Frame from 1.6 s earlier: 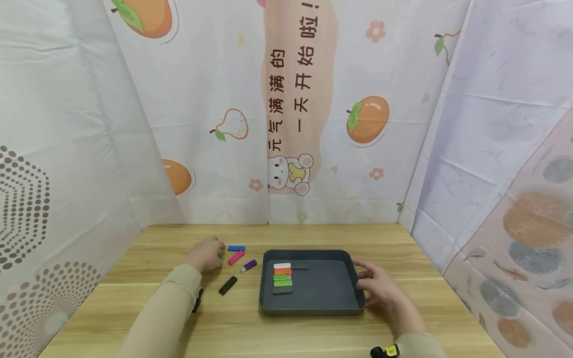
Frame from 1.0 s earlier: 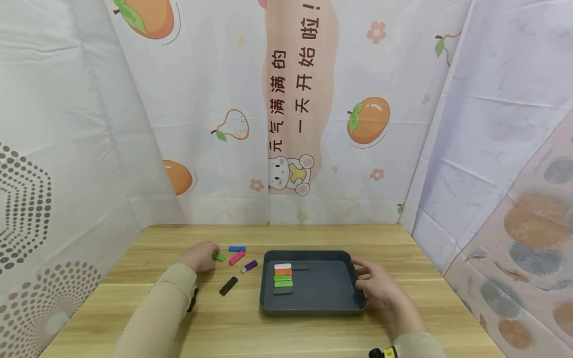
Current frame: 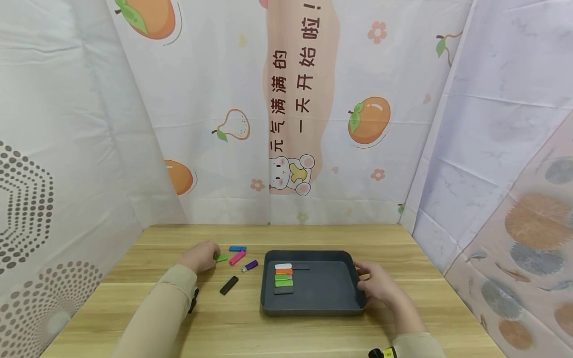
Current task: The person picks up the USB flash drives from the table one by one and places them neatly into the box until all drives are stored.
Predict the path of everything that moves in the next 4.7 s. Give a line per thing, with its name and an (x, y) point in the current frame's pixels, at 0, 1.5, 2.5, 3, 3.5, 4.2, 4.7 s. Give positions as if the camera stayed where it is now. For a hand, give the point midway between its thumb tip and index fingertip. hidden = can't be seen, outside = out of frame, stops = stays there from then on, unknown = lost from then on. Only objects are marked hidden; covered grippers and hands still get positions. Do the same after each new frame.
green USB flash drive: (221, 259) (232, 238) (255, 237) (270, 239) (282, 244) (292, 254) (298, 261)
left hand: (211, 264) (224, 244) (247, 243) (263, 247) (276, 251) (284, 259) (291, 266)

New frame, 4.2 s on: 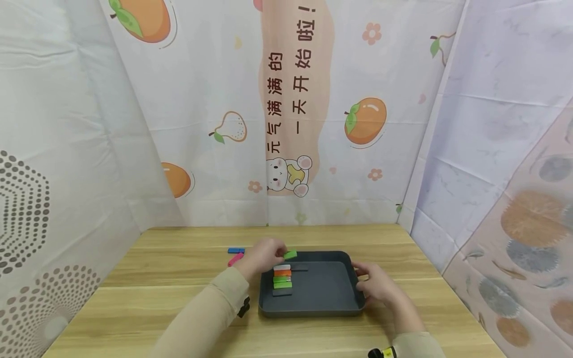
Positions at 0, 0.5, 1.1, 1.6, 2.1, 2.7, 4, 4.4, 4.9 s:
green USB flash drive: (290, 255) (296, 262) (300, 268) stops
left hand: (283, 261) (289, 268) (292, 273) (294, 276) (295, 277) (292, 270) (260, 248) (245, 246) (234, 246)

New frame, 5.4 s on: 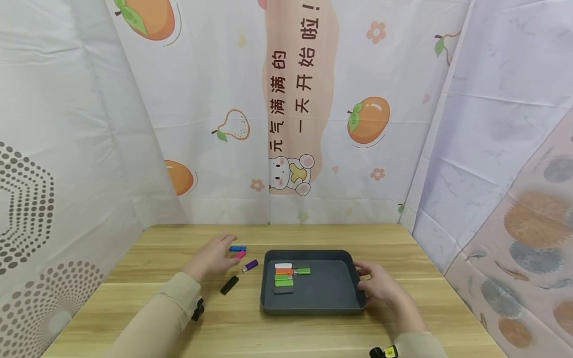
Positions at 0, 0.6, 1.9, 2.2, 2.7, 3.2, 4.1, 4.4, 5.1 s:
blue USB flash drive: (238, 249) (240, 248) (227, 251) stops
left hand: (235, 250) (236, 258) (222, 257) (217, 263) (210, 265) (211, 266) (213, 266) (214, 265) (215, 261)

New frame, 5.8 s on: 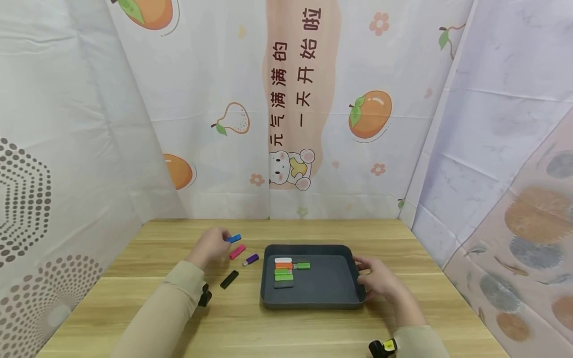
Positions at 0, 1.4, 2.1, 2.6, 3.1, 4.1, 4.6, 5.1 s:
blue USB flash drive: (234, 239) (277, 245) (292, 255) (297, 261) (303, 266) stops
left hand: (226, 246) (272, 251) (287, 261) (292, 267) (296, 271) (297, 274) (297, 274) (296, 267)

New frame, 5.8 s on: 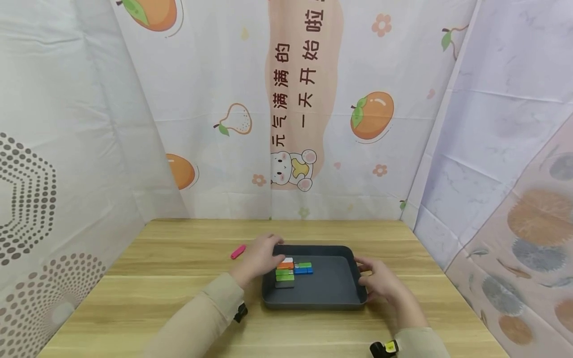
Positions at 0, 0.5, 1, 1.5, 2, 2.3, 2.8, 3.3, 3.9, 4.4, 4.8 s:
left hand: (282, 252) (267, 238) (251, 234) (241, 237) (236, 245) (234, 248) (231, 255) (231, 263) (227, 263) stops

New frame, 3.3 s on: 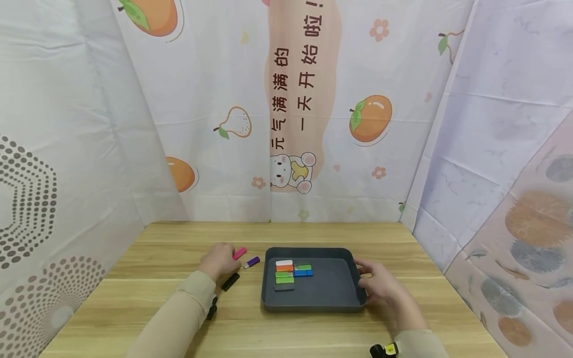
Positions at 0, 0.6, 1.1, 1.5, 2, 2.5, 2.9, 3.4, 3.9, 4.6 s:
pink USB flash drive: (239, 254) (239, 253) (240, 253) (241, 254) (241, 254) (241, 254) (241, 254) (243, 245) (252, 239) (270, 239)
left hand: (230, 266) (227, 266) (227, 262) (227, 262) (230, 262) (230, 262) (231, 261) (236, 253) (247, 245) (266, 247)

